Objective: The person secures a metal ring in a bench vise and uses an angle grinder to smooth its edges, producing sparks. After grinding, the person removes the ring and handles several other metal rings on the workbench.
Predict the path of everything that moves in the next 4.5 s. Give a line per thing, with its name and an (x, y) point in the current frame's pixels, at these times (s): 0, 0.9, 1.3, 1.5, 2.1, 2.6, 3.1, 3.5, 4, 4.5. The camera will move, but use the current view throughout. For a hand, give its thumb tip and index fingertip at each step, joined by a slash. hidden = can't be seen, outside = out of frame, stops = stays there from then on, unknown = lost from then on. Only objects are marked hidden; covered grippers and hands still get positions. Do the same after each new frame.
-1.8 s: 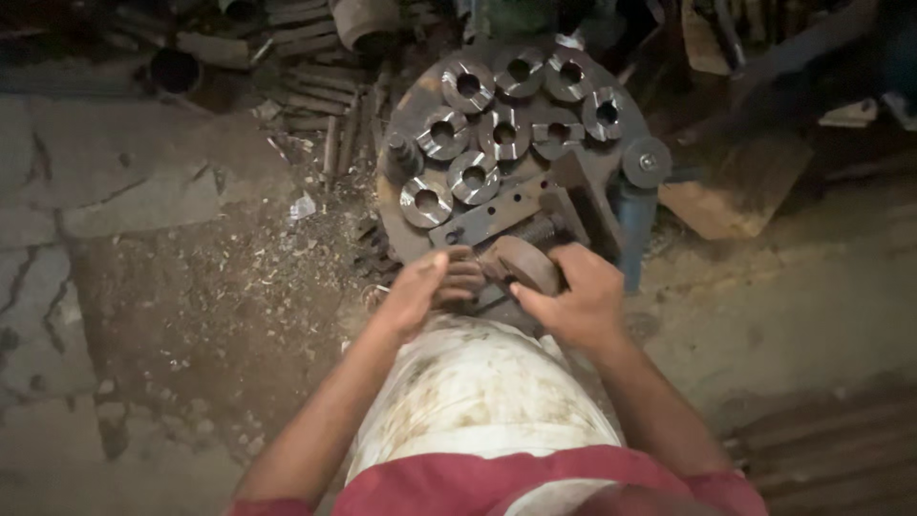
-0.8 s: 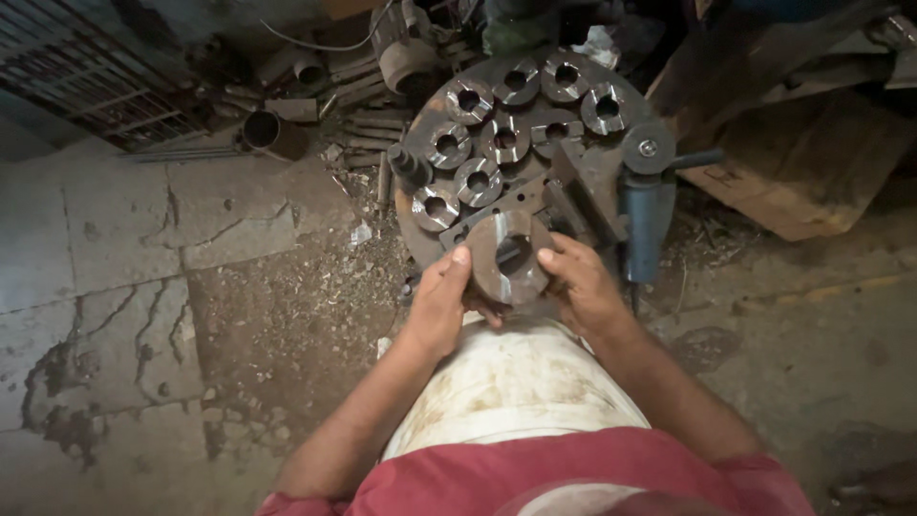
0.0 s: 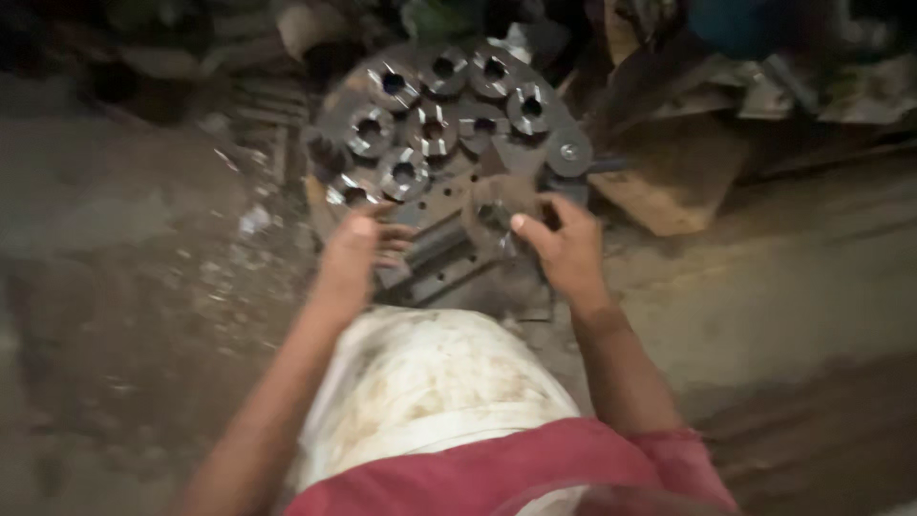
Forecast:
vise handle rod: hidden hidden (311, 296) (277, 235) (345, 341) (350, 340) (338, 341) (352, 340) (373, 336) (351, 269)
left hand: (365, 219)/(391, 205) (263, 296)/(288, 298) (263, 254)/(313, 246) (207, 204)/(277, 195) (377, 348)/(403, 336) (403, 419)/(392, 402) (411, 400)/(396, 389) (356, 343)/(364, 327) (353, 296)/(362, 283) (334, 255)/(340, 253)
right hand: (519, 221)/(531, 201) (512, 209)/(538, 191) (577, 206)/(596, 188) (599, 220)/(612, 209) (548, 335)/(561, 321) (541, 349)/(549, 338) (521, 295)/(524, 269) (352, 361)/(332, 339) (370, 359)/(370, 325) (458, 401)/(480, 376)

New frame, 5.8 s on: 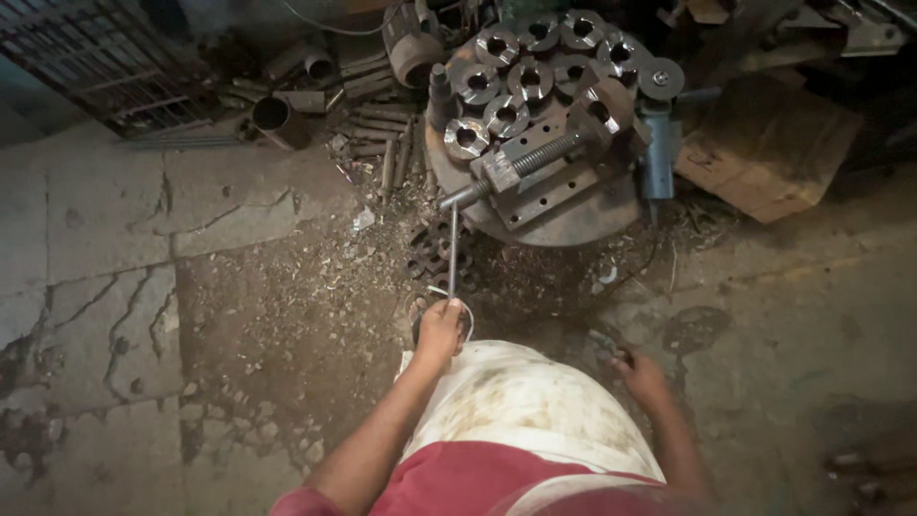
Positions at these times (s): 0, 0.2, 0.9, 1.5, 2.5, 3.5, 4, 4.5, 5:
blue angle grinder: (659, 139) (659, 139) (659, 139) (665, 128) (724, 223) (641, 229) (632, 194) (599, 196) (584, 197)
left hand: (458, 300)/(462, 315) (463, 301)/(469, 315) (425, 267)/(447, 278) (372, 198)/(383, 203) (505, 180)/(506, 168) (578, 211)/(580, 205) (571, 192)/(569, 186) (537, 178)/(534, 164) (525, 172)/(522, 157)
right hand: (601, 351)/(613, 334) (610, 363)/(624, 344) (610, 359)/(622, 344) (654, 182)/(688, 164) (703, 288)/(707, 283) (671, 319)/(672, 312) (637, 286)/(678, 272) (587, 259)/(630, 243) (576, 253)/(614, 234)

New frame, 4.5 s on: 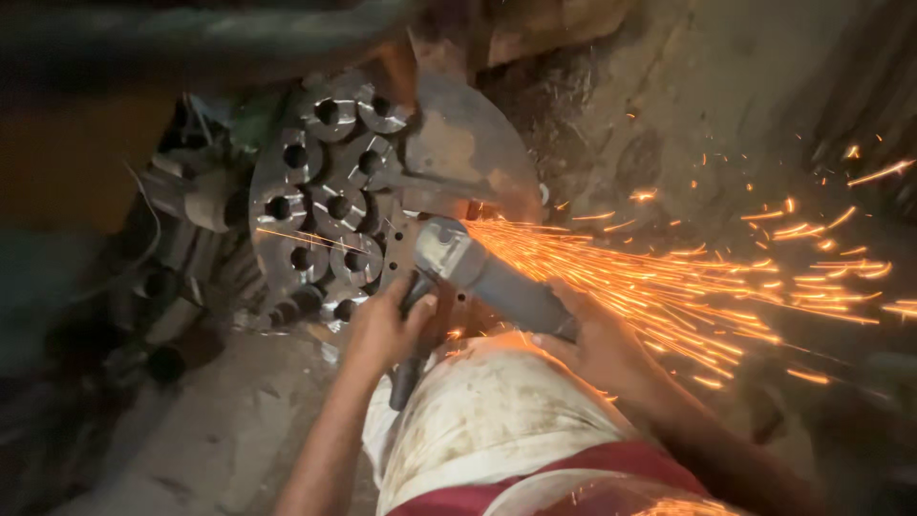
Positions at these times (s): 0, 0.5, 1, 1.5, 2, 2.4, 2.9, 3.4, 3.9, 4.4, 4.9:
blue angle grinder: (494, 281) (475, 294) (472, 306) (471, 310) (470, 311) (534, 313) (484, 295) (469, 298) (448, 297) (444, 303) (442, 305)
left hand: (429, 305)/(412, 280) (415, 310)/(397, 287) (413, 322)/(399, 298) (415, 328)/(394, 312) (412, 327)/(389, 308) (472, 329)/(451, 301) (424, 312)/(405, 286) (408, 323)/(392, 295) (382, 321)/(366, 289) (372, 326)/(363, 310) (376, 335)/(365, 299)
right hand: (539, 342)/(553, 281) (527, 352)/(535, 292) (527, 361)/(536, 297) (537, 361)/(540, 298) (538, 365)/(541, 306) (583, 376)/(605, 311) (537, 353)/(546, 280) (528, 355)/(532, 287) (506, 349)/(515, 279) stops

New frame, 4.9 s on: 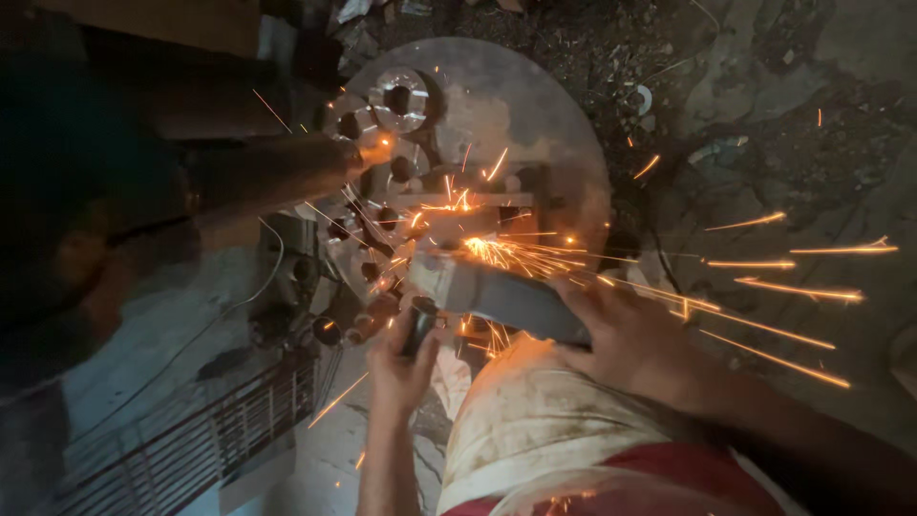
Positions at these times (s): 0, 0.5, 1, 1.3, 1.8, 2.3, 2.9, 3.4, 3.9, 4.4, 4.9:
blue angle grinder: (496, 294) (483, 293) (487, 291) (507, 278) (522, 232) (516, 223) (525, 237) (523, 223) (591, 252) (543, 237) (545, 244)
left hand: (434, 336)/(419, 303) (428, 329)/(414, 304) (432, 326)/(420, 301) (445, 313)/(426, 284) (446, 268)/(442, 245) (421, 259)/(427, 237) (426, 270)/(428, 244) (447, 270)/(440, 260) (508, 326)/(506, 307) (472, 299)/(475, 278) (475, 297)/(479, 279)
right hand: (556, 353)/(553, 271) (547, 351)/(538, 275) (553, 354)/(545, 272) (570, 336)/(561, 245) (590, 280)/(591, 196) (592, 267)/(583, 195) (604, 275)/(599, 189) (603, 266)/(610, 197) (716, 302)/(726, 231) (650, 291)/(665, 227) (639, 300)/(651, 240)

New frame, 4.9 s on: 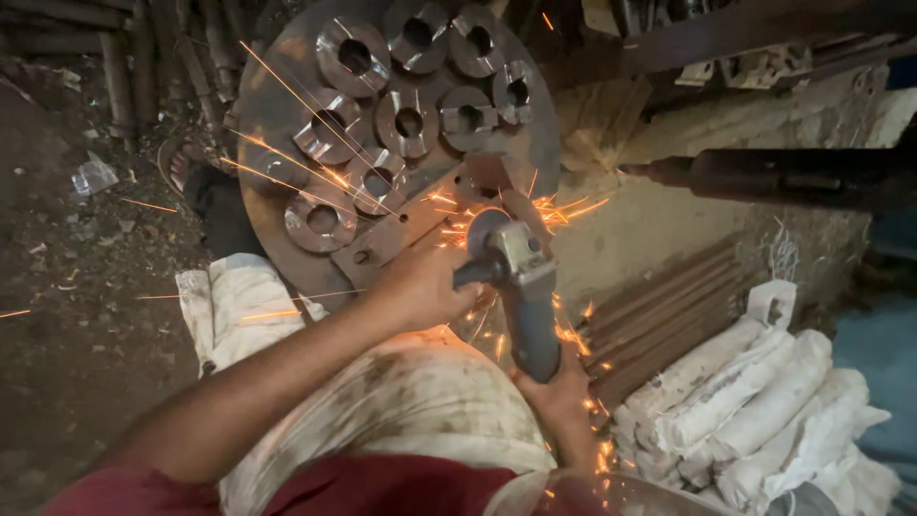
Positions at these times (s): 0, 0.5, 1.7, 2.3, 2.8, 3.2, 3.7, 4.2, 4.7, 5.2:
blue angle grinder: (526, 297) (525, 302) (512, 288) (527, 324) (543, 360) (526, 323) (525, 321) (525, 322) (532, 335) (533, 336)
left hand: (475, 288)/(469, 274) (485, 294)/(473, 270) (457, 282)/(454, 257) (484, 315)/(475, 291) (507, 352)/(490, 333) (484, 312)/(471, 294) (483, 311)/(471, 287) (478, 314)/(466, 288) (486, 325)/(476, 302) (490, 328)/(476, 304)
right hand: (512, 366)/(545, 339) (510, 370)/(542, 341) (492, 359)/(531, 332) (509, 393)/(545, 369) (522, 431)/(549, 393) (511, 392)/(544, 349) (511, 395)/(537, 350) (512, 398)/(534, 356) (524, 409)/(553, 363) (522, 409)/(549, 374)

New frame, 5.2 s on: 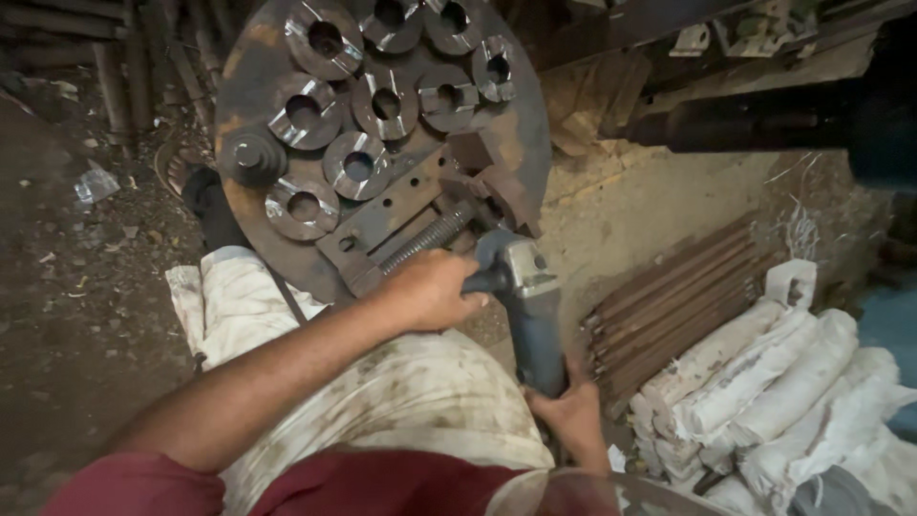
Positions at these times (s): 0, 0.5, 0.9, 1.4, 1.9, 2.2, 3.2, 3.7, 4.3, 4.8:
blue angle grinder: (530, 312) (516, 278) (501, 259) (500, 252) (507, 260) (524, 296) hidden hidden (681, 217) (607, 177)
left hand: (483, 305)/(469, 281) (473, 277)/(453, 251) (445, 255)/(443, 222) (442, 240)/(438, 210) (453, 258)/(444, 233) (479, 290)/(469, 265) (513, 201)/(500, 175) (582, 199)/(563, 177) (656, 204)/(640, 192) (586, 151)/(572, 144)
right hand: (525, 388)/(551, 352) (506, 355)/(533, 313) (495, 337)/(523, 281) (493, 327)/(518, 269) (496, 342)/(518, 296) (515, 367)/(548, 327) unknown

